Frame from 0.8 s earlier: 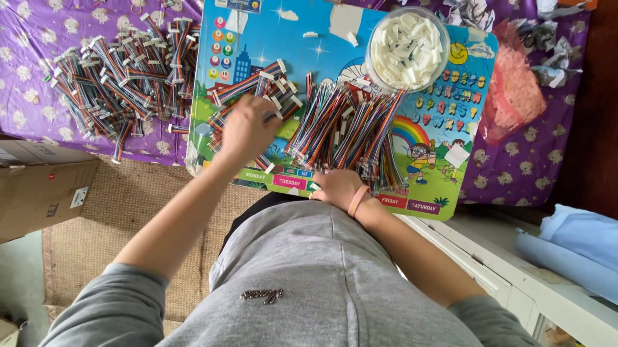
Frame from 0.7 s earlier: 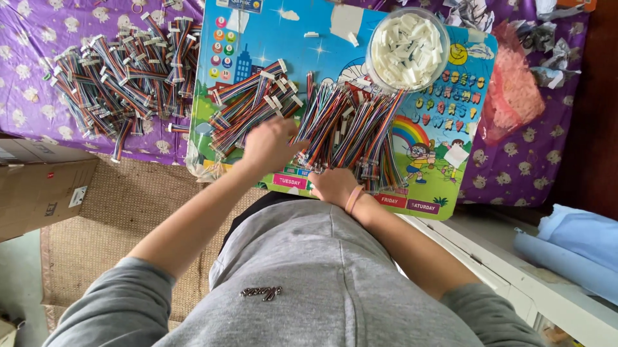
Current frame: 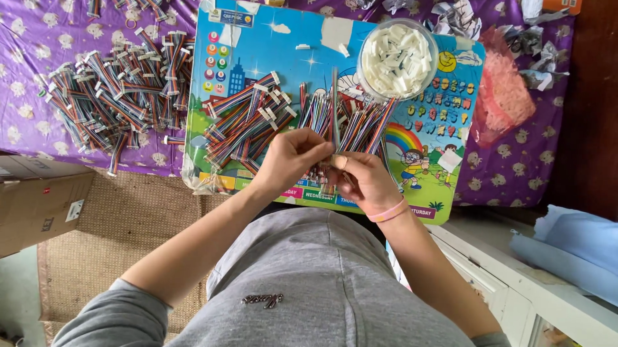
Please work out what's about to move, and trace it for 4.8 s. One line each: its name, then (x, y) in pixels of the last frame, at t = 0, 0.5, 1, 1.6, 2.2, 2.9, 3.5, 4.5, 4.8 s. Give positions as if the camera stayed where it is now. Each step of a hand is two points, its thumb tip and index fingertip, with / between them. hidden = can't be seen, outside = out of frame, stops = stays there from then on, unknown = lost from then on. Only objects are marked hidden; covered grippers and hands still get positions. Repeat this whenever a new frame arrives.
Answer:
multicolored ribbon cable: (335, 130) (328, 124) (320, 126) (327, 175) (319, 185) (312, 175) (303, 181) (304, 191) (300, 188)
small white plastic connector: hidden hidden hidden hidden hidden hidden (348, 162) (343, 170) (352, 176)
left hand: (330, 147)/(328, 154) (339, 152)/(334, 171) (314, 76)/(327, 78) (360, 151)/(352, 167) (360, 158)/(350, 174) (353, 152)/(355, 166) (340, 169)/(342, 176) (342, 196)/(349, 196) (341, 190)/(346, 191)
right hand: (335, 160)/(329, 167) (336, 167)/(336, 177) (335, 179)/(332, 186) (364, 132)/(356, 145) (364, 134)/(357, 146) (362, 132)/(355, 150) (353, 157)/(348, 147) (344, 185)/(340, 149) (360, 179)/(351, 170)

